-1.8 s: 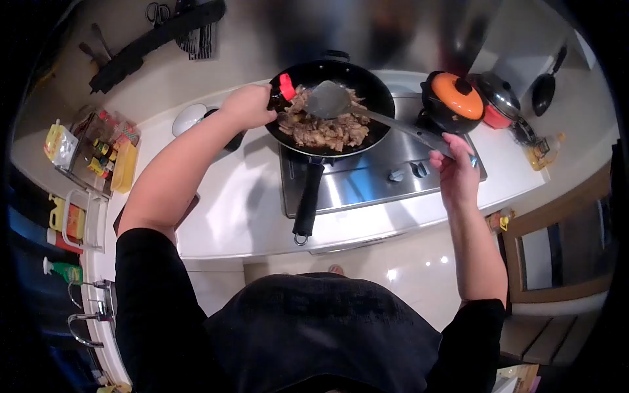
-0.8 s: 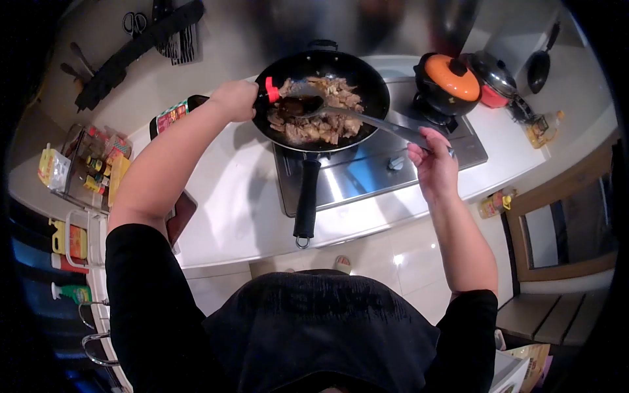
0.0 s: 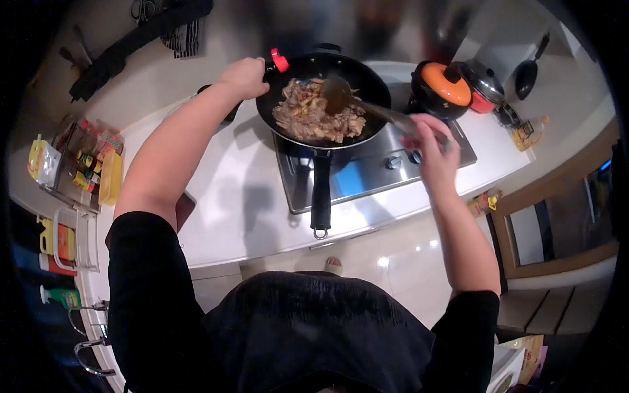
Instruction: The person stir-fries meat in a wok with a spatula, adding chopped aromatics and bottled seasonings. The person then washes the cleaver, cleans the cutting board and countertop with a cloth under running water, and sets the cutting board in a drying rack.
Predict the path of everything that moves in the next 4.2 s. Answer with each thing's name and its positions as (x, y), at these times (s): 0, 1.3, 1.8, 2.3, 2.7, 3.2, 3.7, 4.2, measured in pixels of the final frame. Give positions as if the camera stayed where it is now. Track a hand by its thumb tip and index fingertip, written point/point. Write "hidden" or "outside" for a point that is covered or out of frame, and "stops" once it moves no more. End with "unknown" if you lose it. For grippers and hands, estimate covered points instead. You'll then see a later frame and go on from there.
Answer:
dark soy sauce bottle with red cap: (228, 103) (243, 103) (209, 108) (115, 182) (83, 203) (92, 195) (89, 188) (89, 185)
metal spatula: (381, 112) (378, 110) (370, 105) (392, 118) (373, 90) (373, 93) (373, 96) (378, 91)
left hand: (264, 85)/(257, 74) (270, 82)/(262, 71) (224, 52)/(215, 53) (92, 153)/(85, 159) (62, 180)/(58, 190) (73, 175)/(70, 185) (72, 168)/(65, 164) (75, 170)/(70, 170)
right hand: (423, 124)/(415, 119) (430, 131)/(422, 125) (394, 84)/(389, 82) (440, 122)/(435, 118) (433, 92)/(429, 84) (452, 91)/(447, 98) (429, 91)/(425, 91) (411, 48)/(413, 56)

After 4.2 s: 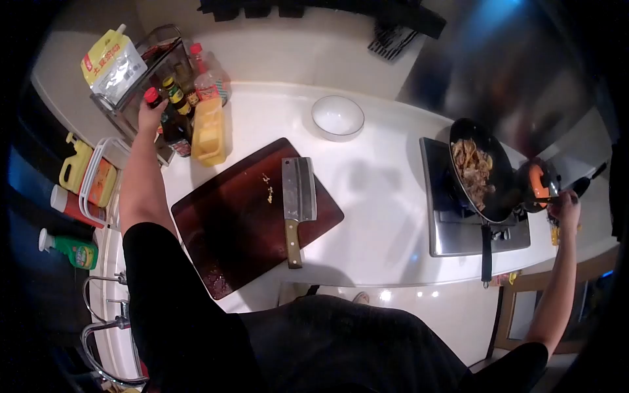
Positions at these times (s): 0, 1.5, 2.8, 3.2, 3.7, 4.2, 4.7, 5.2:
dark soy sauce bottle with red cap: (173, 128) (235, 88) (231, 83) stops
metal spatula: (536, 200) (506, 209) (512, 191) (534, 192) (532, 210) (511, 199) (542, 248) hidden
meat slices with aromatics: (473, 172) (475, 167) (461, 162) (473, 166) (480, 183) (469, 177) (475, 168) (475, 168)
left hand: (165, 99)/(153, 95) (240, 55)/(228, 46) (497, 262)/(489, 264) (497, 261)/(490, 262) (496, 262)/(487, 262) (496, 260)/(489, 261) (498, 262)/(489, 263) (457, 299)/(454, 297)
right hand: (564, 191)/(561, 193) (537, 226)/(533, 223) (535, 201)/(531, 198) (555, 204)/(552, 200) (551, 209)/(546, 207) (518, 221)/(513, 216) (551, 261)/(548, 259) (558, 297)/(557, 294)

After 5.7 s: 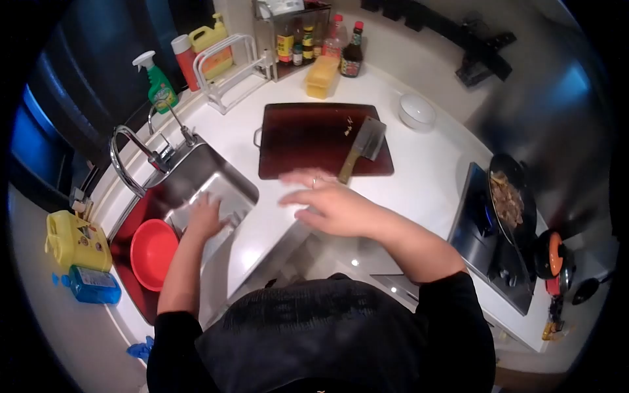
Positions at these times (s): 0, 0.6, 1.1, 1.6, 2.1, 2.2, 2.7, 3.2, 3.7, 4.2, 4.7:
cooking wine bottle with yellow label: (285, 45) (285, 45) (283, 50) (281, 60) (285, 54) (290, 52) (353, 45) (371, 65) stops
brown sauce bottle with gold cap: hidden hidden hidden hidden hidden hidden (299, 24) (299, 24) (294, 28) (290, 31) (285, 35)
left hand: (223, 203)/(225, 203) (202, 216)/(195, 202) (199, 191)/(195, 176) (230, 144)/(230, 128) (283, 24)/(266, 6) (281, 22)/(264, 7) (275, 22)/(266, 18) (274, 21)/(265, 17) (281, 77)/(278, 62) (217, 154)/(211, 138) (220, 153)/(215, 138)
right hand: (309, 213)/(293, 204) (286, 44)/(294, 40) (281, 24)/(288, 24) (289, 30)/(290, 29) (299, 29)/(301, 30) (302, 28)/(304, 28) (345, 15)/(348, 17) (370, 39)/(378, 39) (290, 29)/(292, 23) (276, 20)/(282, 15) (276, 36)/(280, 28)

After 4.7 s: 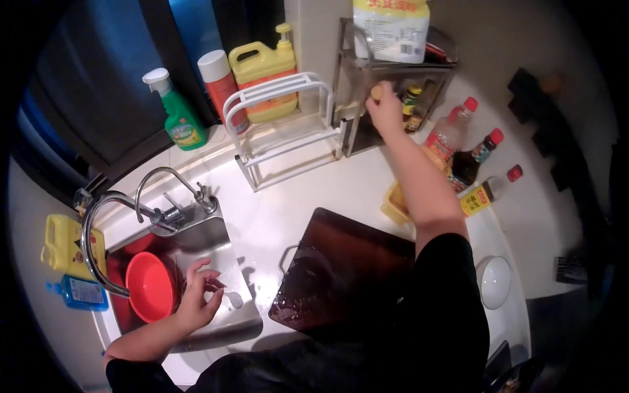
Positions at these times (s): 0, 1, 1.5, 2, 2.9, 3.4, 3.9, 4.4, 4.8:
brown sauce bottle with gold cap: (385, 113) hidden hidden hidden hidden outside outside outside outside
left hand: (221, 294)/(216, 276) outside unknown

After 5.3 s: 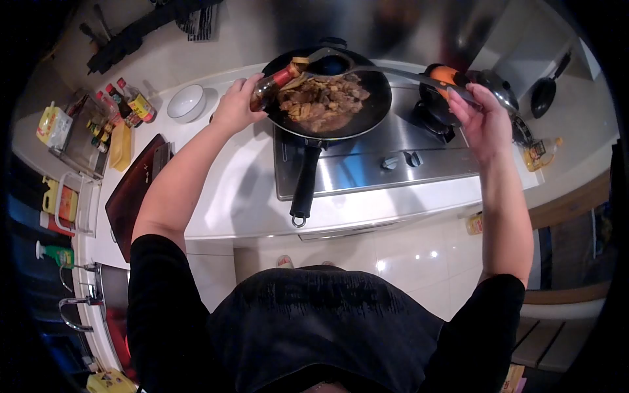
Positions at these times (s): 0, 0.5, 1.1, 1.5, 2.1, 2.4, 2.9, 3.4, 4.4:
metal spatula: (391, 71) (404, 57) (392, 63) (400, 64) (411, 101) (402, 111) (402, 110) (371, 89) (353, 70)
meat slices with aromatics: (322, 102) (322, 102) (322, 102) (322, 102) (322, 102) (322, 102) (322, 102) (322, 102) (302, 103)
brown sauce bottle with gold cap: (259, 94) (264, 86) (250, 54) (194, 70) (84, 162) (88, 158) (88, 161) (93, 161) (93, 161)
left hand: (261, 112)/(260, 76) (265, 104)/(264, 66) (271, 64)/(237, 32) (204, 63)/(171, 66) (91, 154)/(79, 163) (96, 153)/(83, 159) (80, 149)/(73, 144) (80, 145)/(71, 134) (316, 177)/(317, 188)
right hand: (478, 87)/(469, 84) (483, 69)/(474, 68) (423, 53)/(418, 52) (429, 30)/(428, 31) (463, 79)/(463, 81) (456, 80)/(456, 87) (452, 89)/(452, 93) (410, 58)/(416, 61) (392, 59)/(391, 59)

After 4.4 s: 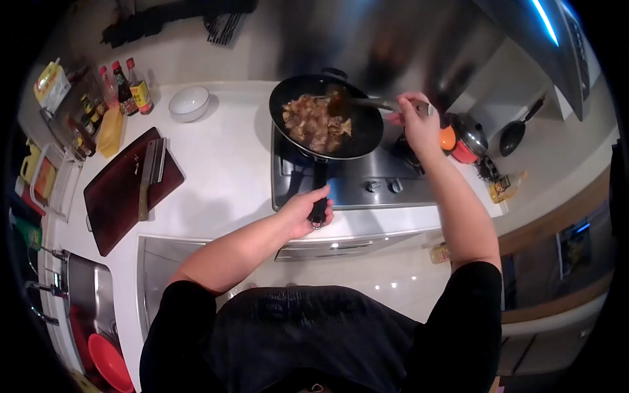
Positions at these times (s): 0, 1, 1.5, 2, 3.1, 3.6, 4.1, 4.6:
metal spatula: (374, 103) (384, 100) (366, 130) (385, 102) (341, 123) (348, 146) (349, 174) (349, 174)
black wok with long handle: (326, 117) (327, 117) (327, 117) (327, 118) (327, 117) (326, 117) (328, 118) (346, 112)
left hand: (328, 187)/(326, 196) (323, 187)/(321, 196) (325, 189)/(320, 198) (324, 186)/(323, 195) (323, 187)/(320, 195) (323, 186)/(322, 195) (311, 182)/(317, 196) (143, 87)/(125, 89)
right hand: (405, 100)/(403, 99) (413, 93)/(410, 93) (400, 133)/(397, 130) (412, 95)/(409, 97) (357, 148)/(345, 140) (375, 155)/(366, 148) (373, 192)/(359, 173) (442, 237)/(447, 236)

